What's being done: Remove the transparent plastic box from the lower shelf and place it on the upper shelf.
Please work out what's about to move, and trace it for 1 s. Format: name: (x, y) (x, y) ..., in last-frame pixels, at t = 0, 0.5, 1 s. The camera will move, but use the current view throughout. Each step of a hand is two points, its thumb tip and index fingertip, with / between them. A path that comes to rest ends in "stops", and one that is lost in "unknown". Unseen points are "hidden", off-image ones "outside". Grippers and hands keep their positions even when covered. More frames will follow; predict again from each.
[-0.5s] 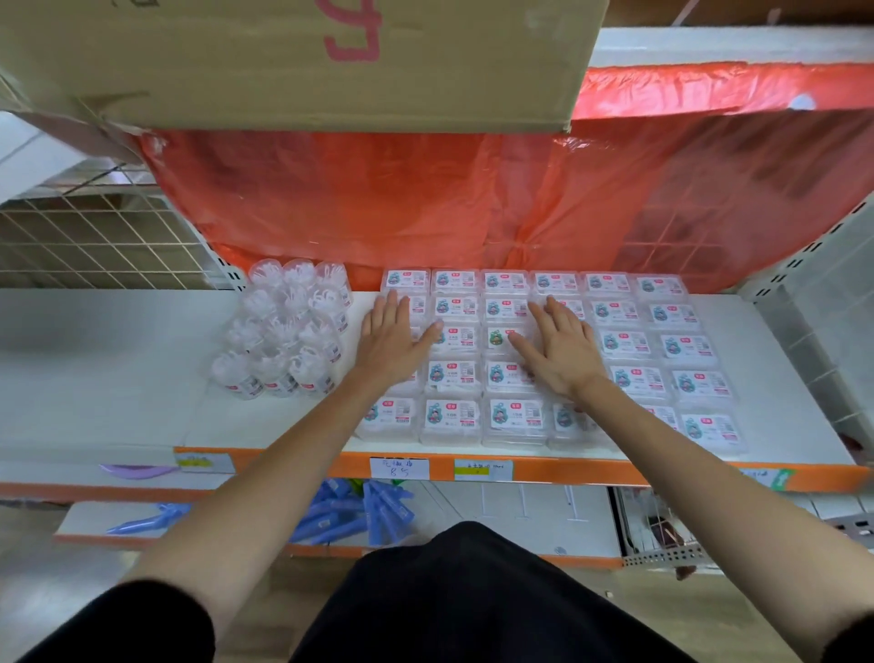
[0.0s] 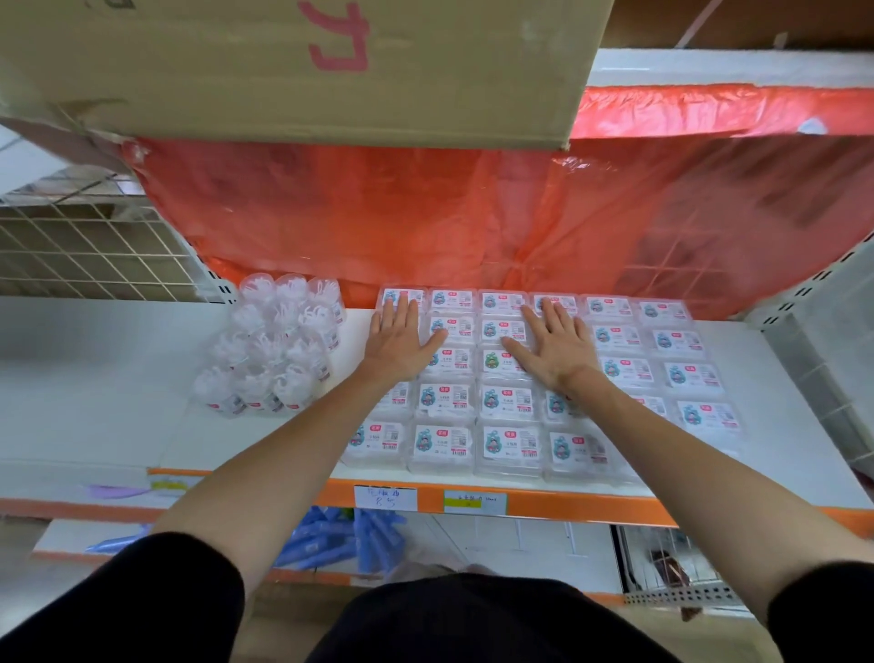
left hand: (442, 331)/(410, 299) (460, 322)/(426, 288) (526, 350)/(492, 313)
right hand: (506, 338)/(527, 301) (540, 316)/(558, 285) (607, 342)/(624, 313)

